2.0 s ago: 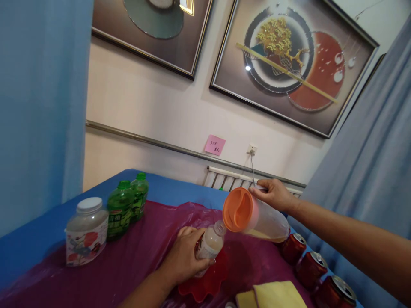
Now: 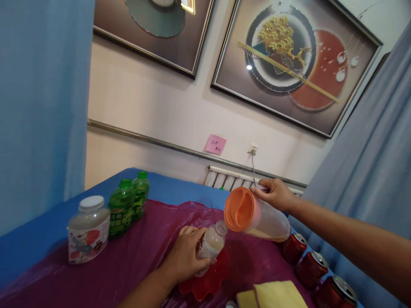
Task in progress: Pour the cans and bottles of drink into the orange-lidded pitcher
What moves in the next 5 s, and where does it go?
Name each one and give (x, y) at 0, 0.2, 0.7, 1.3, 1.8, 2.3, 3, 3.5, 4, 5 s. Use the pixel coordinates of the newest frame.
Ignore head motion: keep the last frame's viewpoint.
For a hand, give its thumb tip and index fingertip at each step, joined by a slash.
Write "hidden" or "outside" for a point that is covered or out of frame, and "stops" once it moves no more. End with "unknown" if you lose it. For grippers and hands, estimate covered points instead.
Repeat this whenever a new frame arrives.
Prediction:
small clear bottle with white and brown label: (211, 246) (211, 245) (211, 246) (211, 246) (211, 246) (210, 244) (206, 234) stops
left hand: (211, 264)/(210, 240) (211, 264)/(210, 239) (211, 264)/(210, 241) (211, 266)/(209, 241) (211, 264)/(211, 240) (210, 262)/(211, 234) (209, 242)/(206, 222) (206, 245)/(202, 218) (209, 250)/(206, 224) (209, 246)/(205, 222)
right hand: (250, 190)/(268, 194) (250, 190)/(269, 193) (250, 190)/(268, 194) (250, 191)/(268, 195) (250, 193)/(267, 197) (253, 194)/(269, 200) (262, 187)/(271, 200) unknown

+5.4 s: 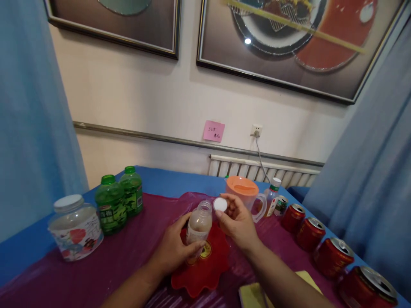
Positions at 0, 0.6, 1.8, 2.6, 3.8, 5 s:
small clear bottle with white and brown label: (199, 228) (203, 234) (206, 242) stops
white bottle cap: (220, 204) (225, 217) (221, 228) (222, 231) (221, 229) (222, 233)
left hand: (202, 242)/(199, 215) (203, 255)/(206, 222) (203, 262)/(211, 229) (204, 263)/(210, 229) stops
right hand: (217, 214)/(222, 200) (225, 223)/(226, 211) (220, 237)/(223, 219) (226, 238)/(224, 222) (221, 248)/(230, 216) (220, 247)/(227, 220)

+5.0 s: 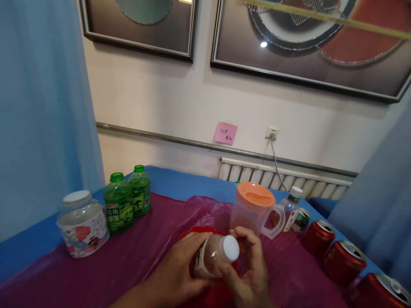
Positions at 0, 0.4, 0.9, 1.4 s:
small clear bottle with white and brown label: (213, 257) (213, 256) (213, 248) (288, 252)
white bottle cap: (229, 249) (229, 246) (222, 233) (317, 220)
left hand: (210, 282)/(217, 241) (209, 285)/(218, 242) (211, 268)/(213, 231) (207, 251)/(206, 221)
right hand: (226, 265)/(237, 233) (231, 260)/(235, 241) (208, 267)/(220, 226) (292, 243)/(296, 221)

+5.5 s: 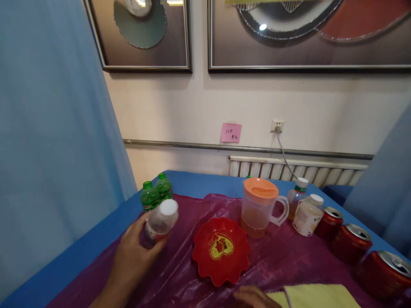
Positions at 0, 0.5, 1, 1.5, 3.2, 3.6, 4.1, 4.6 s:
clear pitcher with orange lid: (259, 208) (259, 208) (259, 208) (259, 208) hidden (262, 199) (257, 197) (253, 199)
clear bottle with pink fruit label: hidden (228, 217) (233, 230) (233, 233) (222, 219) (223, 222) (224, 225) (222, 226)
white bottle cap: hidden (255, 225) (254, 236) (251, 237) hidden hidden hidden hidden

